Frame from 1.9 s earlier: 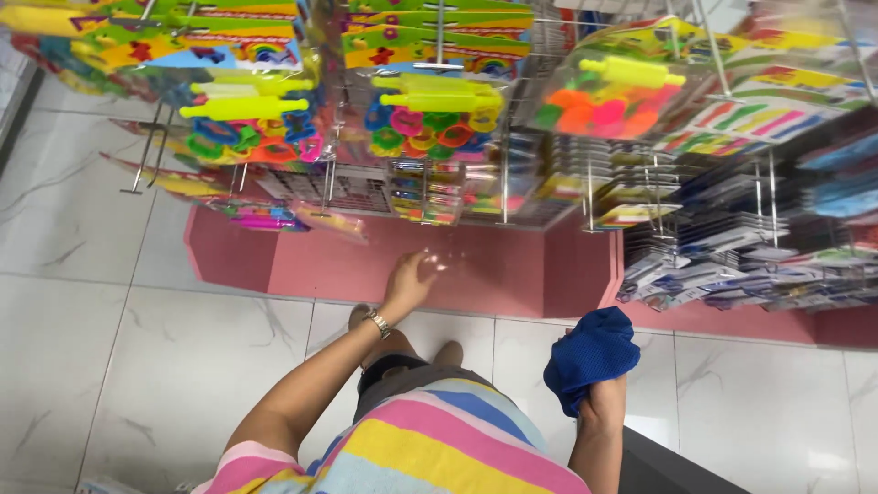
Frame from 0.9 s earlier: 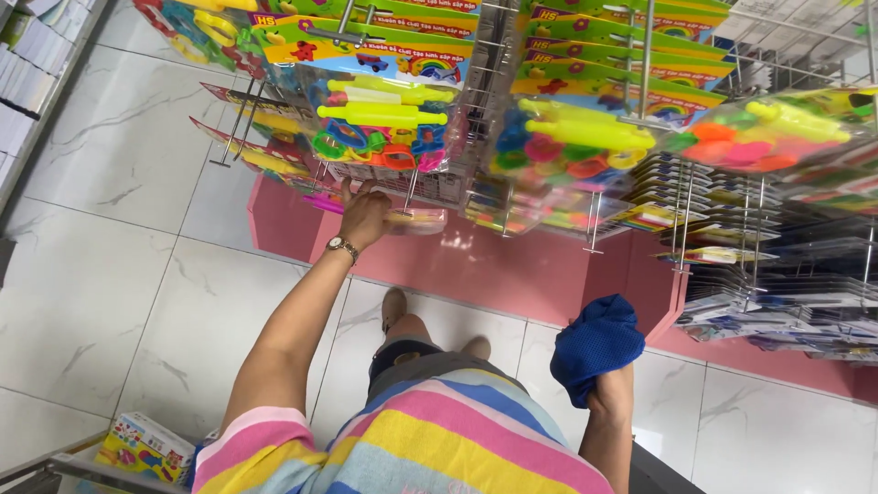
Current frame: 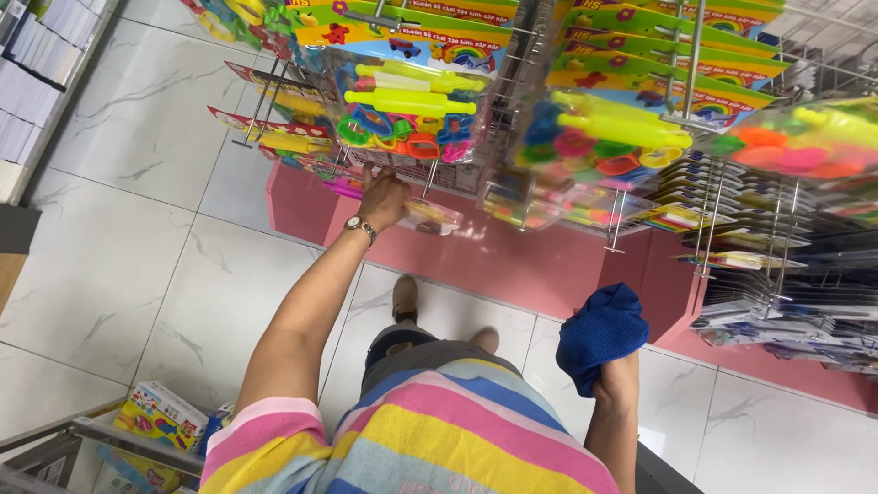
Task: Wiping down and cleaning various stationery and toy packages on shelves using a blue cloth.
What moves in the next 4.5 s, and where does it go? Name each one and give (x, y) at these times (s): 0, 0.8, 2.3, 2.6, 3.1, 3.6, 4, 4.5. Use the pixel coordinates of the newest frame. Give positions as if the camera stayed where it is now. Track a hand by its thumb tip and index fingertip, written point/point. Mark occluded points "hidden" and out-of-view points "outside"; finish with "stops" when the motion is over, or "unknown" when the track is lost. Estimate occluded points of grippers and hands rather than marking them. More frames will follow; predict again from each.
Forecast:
blue cloth: (602, 336) (592, 327) (592, 277) (614, 287) (732, 396) (630, 360) (572, 308) (545, 304)
pink plastic clay case: (428, 217) (446, 224) (594, 259) (623, 279) (697, 373) (584, 368) (472, 303) (421, 230)
left hand: (401, 208)/(405, 202) (419, 219)/(417, 212) (554, 281)/(536, 267) (560, 290)/(551, 274) (611, 349)/(606, 326) (556, 337)/(548, 309) (451, 278)/(452, 268) (405, 212)/(406, 206)
right hand: (591, 321)/(590, 311) (579, 313)/(578, 304) (561, 304)/(593, 249) (576, 311)/(622, 259) (670, 350)/(693, 313) (604, 355)/(609, 317) (572, 309)/(574, 298) (544, 301)/(545, 296)

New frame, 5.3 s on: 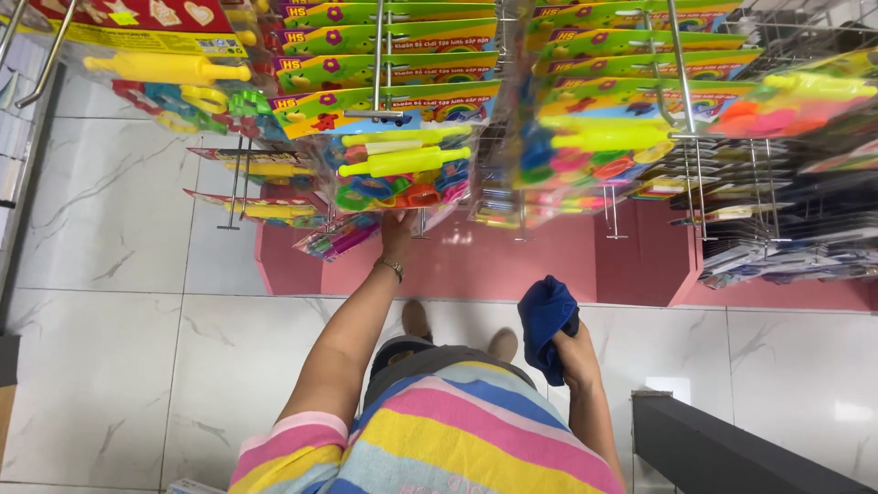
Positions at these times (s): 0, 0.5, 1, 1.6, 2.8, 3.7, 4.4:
blue cloth: (546, 324) (549, 330) (563, 338) (581, 351) (746, 313) (736, 393) (663, 353)
pink plastic clay case: (432, 215) hidden hidden (469, 225) stops
clay pack with colorful molds: (505, 215) (505, 215) (505, 215) (500, 223) (663, 351) (658, 377) (500, 295)
left hand: (415, 206)/(409, 199) (417, 209)/(419, 213) (487, 221)/(469, 191) (489, 230)/(480, 221) (650, 354)/(655, 313) (636, 371)/(657, 349) (494, 279)/(493, 267)
right hand: (544, 320)/(542, 317) (547, 325)/(546, 319) (562, 334)/(560, 328) (579, 348)/(577, 340) (697, 300)/(750, 266) (681, 378)/(686, 351) (656, 342)/(654, 332)

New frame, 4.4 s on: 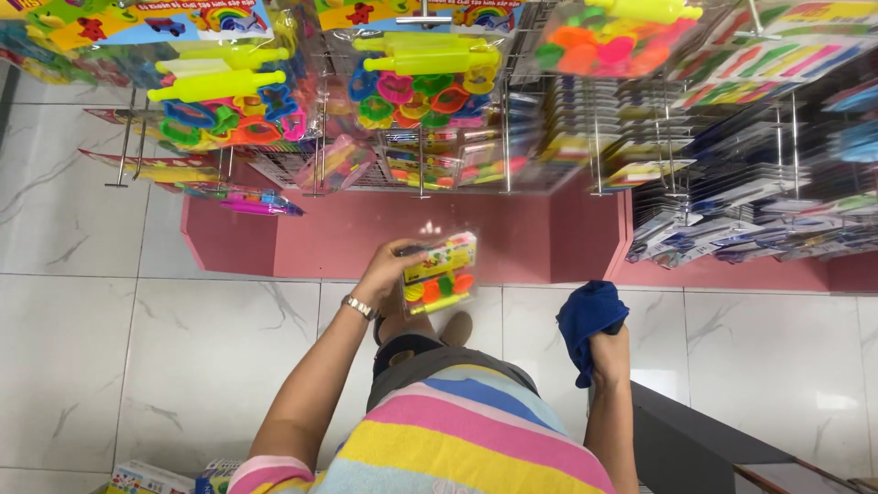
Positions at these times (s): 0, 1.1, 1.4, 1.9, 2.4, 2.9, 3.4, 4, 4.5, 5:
blue cloth: (590, 324) (559, 357) (550, 370) (531, 427) (576, 481) outside (724, 482) outside outside outside
clay pack with colorful molds: (439, 273) (425, 222) (432, 209) (453, 212) stops
light blue scissors pack: hidden hidden hidden hidden outside outside outside outside outside (864, 200)
left hand: (427, 256)/(429, 245) (411, 214)/(414, 202) (419, 220)/(416, 215) (452, 320)/(450, 314) (537, 350)/(536, 337) (664, 389)/(660, 377) (742, 343)/(736, 333) outside outside outside
right hand: (582, 313)/(582, 305) (555, 350)/(557, 341) (548, 366)/(553, 357) (529, 423)/(540, 415) (580, 476)/(586, 467) outside (729, 475)/(728, 467) outside outside outside

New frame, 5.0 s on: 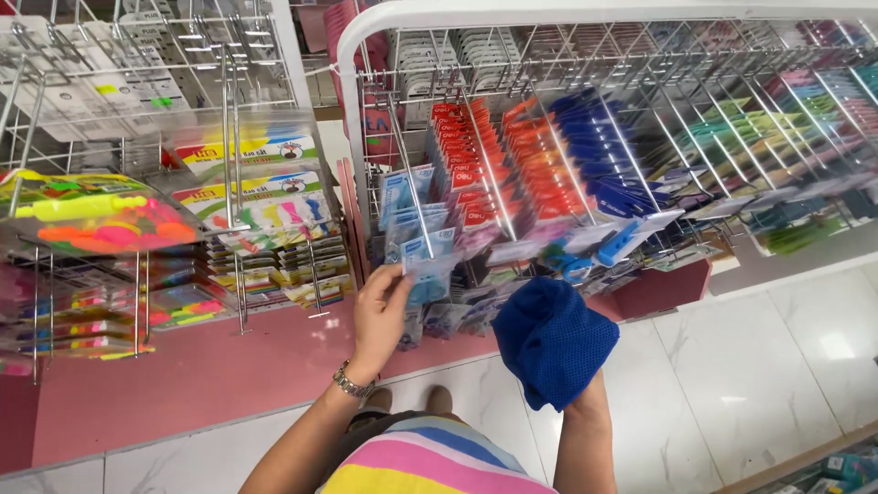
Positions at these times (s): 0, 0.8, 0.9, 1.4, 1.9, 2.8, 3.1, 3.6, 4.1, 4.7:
blue cloth: (553, 340) (554, 346) (510, 340) (481, 368) (515, 364) (520, 383) (532, 379) stops
light blue scissors pack: (428, 268) (461, 323) (458, 322) (452, 354) (476, 386) (453, 345) (408, 302) (408, 297) (403, 291) (400, 258)
left hand: (409, 279)/(406, 270) (451, 334)/(453, 332) (457, 343)/(458, 339) (444, 374)/(438, 372) (463, 390)/(452, 394) (436, 350)/(434, 339) (392, 309)/(392, 298) (392, 299)/(391, 287) (386, 293)/(383, 280) (406, 291)/(383, 281)
right hand: (565, 336)/(557, 328) (554, 352)/(553, 330) (516, 359)/(521, 312) (477, 358)/(476, 348) (506, 355)/(503, 334) (517, 384)/(515, 362) (530, 376)/(531, 355) (527, 374)/(528, 357) stops

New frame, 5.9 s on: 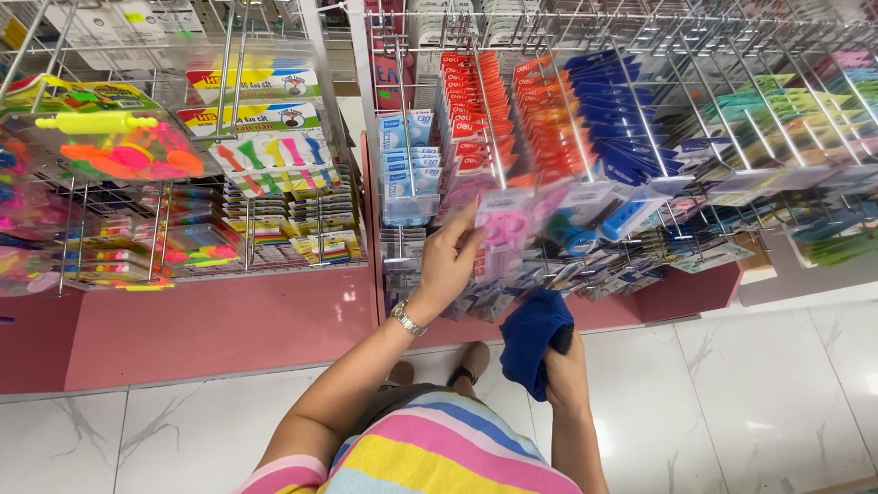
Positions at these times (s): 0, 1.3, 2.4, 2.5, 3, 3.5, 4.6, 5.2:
blue cloth: (534, 339) (528, 332) (513, 340) (511, 340) (502, 343) (499, 345) (521, 344) (522, 344)
pink scissors pack with red header: (502, 233) (506, 348) (491, 217) (494, 216) (495, 212) (488, 197) (486, 204) (486, 204)
left hand: (484, 231)/(479, 199) (502, 302)/(508, 298) (478, 195)/(486, 182) (478, 194)/(485, 180) (486, 191)/(489, 178) (485, 183)/(479, 169) (542, 254)/(519, 210) (547, 218)/(531, 192)
right hand: (534, 335)/(536, 318) (519, 323)/(530, 306) (514, 328)/(520, 312) (512, 329)/(517, 313) (503, 331)/(507, 315) (500, 334)/(505, 318) (524, 329)/(531, 311) (524, 327)/(528, 314)

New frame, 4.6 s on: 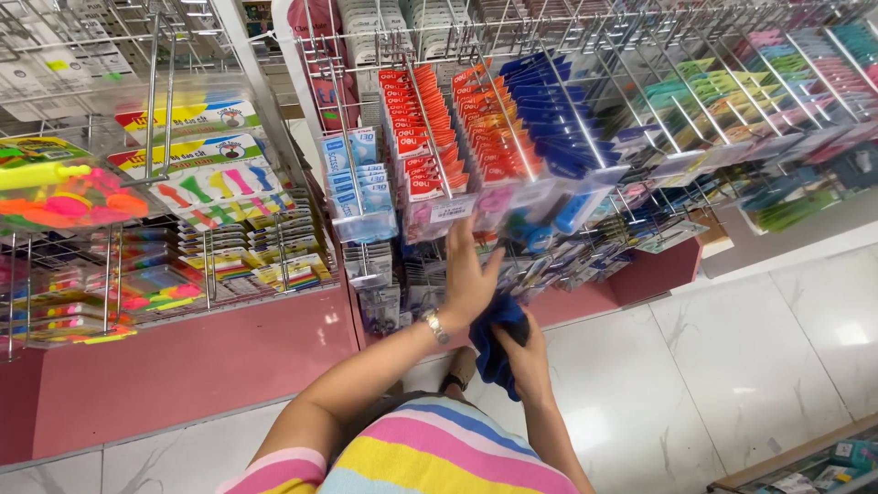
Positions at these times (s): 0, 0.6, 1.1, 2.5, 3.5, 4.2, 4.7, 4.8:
blue cloth: (495, 342) (496, 342) (497, 343) (556, 323) (557, 331) (544, 337) stops
pink scissors pack with red header: (502, 200) (508, 199) (524, 207) (501, 340) (527, 210) (517, 203) stops
left hand: (503, 251)/(475, 212) (502, 216)/(483, 193) (510, 207)/(508, 199) (513, 306)/(519, 298) (518, 191)/(519, 183) (510, 196)/(504, 186) (412, 318)/(399, 306) (385, 310)/(369, 300)
right hand: (496, 327)/(501, 309) (497, 325)/(498, 312) (498, 328)/(501, 312) (557, 306)/(567, 294) (572, 308)/(573, 297) (556, 315)/(556, 305) (552, 316)/(554, 305) (547, 315)/(550, 305)

